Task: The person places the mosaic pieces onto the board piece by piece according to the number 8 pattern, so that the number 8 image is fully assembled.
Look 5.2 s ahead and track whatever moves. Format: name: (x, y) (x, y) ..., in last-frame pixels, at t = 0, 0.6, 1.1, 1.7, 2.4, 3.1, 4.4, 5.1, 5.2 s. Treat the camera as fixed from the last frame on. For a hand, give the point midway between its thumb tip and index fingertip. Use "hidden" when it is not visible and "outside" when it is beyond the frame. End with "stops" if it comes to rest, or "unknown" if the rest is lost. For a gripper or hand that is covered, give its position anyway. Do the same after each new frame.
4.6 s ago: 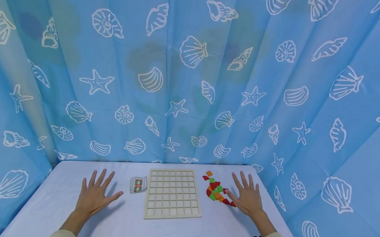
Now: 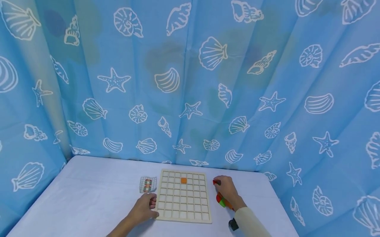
red quarter-circle tile: (216, 182) (215, 182) (202, 177) (190, 179) stops
green square tile: (222, 186) (222, 186) (222, 186) (222, 186) (222, 186) hidden (217, 185) (191, 184) (190, 185)
right hand: (215, 180) (215, 179) (203, 175) (192, 176) (192, 176) (211, 175) (217, 181) (193, 180) (192, 181)

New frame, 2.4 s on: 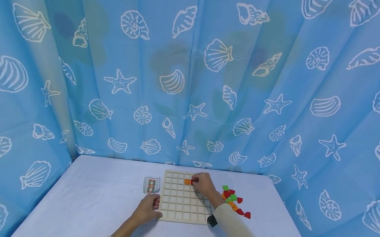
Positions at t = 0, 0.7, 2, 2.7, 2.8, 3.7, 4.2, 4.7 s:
green square tile: (226, 188) hidden (220, 186) (195, 185) (194, 186) (194, 188) stops
right hand: (195, 177) (215, 176) (220, 183) (196, 181) (195, 182) (194, 184) (194, 185) (217, 186)

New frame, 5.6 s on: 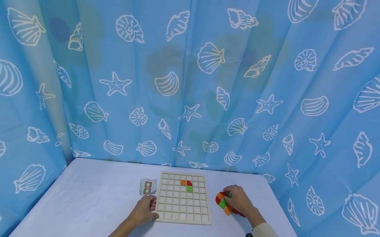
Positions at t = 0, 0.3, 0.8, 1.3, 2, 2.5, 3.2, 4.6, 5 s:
red quarter-circle tile: hidden (226, 195) (226, 195) (225, 195) (200, 192) (190, 193) stops
right hand: (224, 193) (225, 194) (226, 193) (223, 192) (199, 189) (190, 191) (189, 189) (223, 197) (223, 197)

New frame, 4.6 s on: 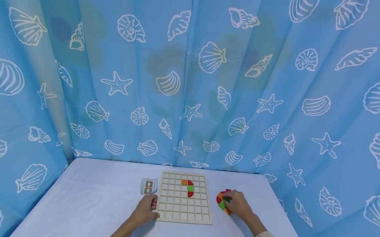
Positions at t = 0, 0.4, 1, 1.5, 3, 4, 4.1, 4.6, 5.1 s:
orange square tile: (220, 196) (220, 196) (219, 196) (219, 195) (184, 194) stops
right hand: (224, 196) (223, 196) (219, 193) (217, 193) (185, 189) (194, 186) (200, 186) (223, 191) (221, 190)

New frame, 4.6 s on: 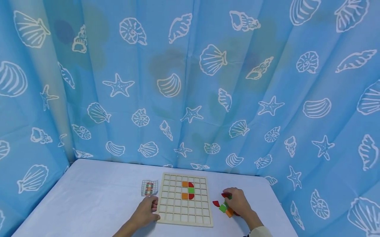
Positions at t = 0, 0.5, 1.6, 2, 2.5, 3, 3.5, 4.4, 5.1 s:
red quarter-circle tile: (225, 195) (224, 194) (212, 191) (192, 189) (180, 193) stops
right hand: (224, 192) (222, 192) (211, 188) (192, 187) (181, 189) (180, 190) (179, 192) (220, 190) (230, 195)

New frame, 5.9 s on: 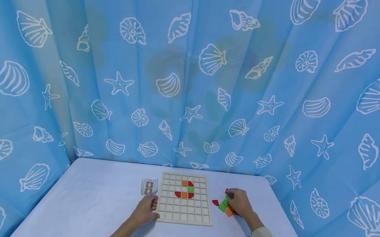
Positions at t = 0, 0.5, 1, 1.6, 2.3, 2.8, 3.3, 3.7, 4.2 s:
green square tile: (229, 196) (213, 189) (187, 188) (177, 183) (175, 184) stops
right hand: (227, 192) (212, 185) (188, 184) (179, 180) (178, 180) (178, 182) (204, 180) (226, 187) (225, 187)

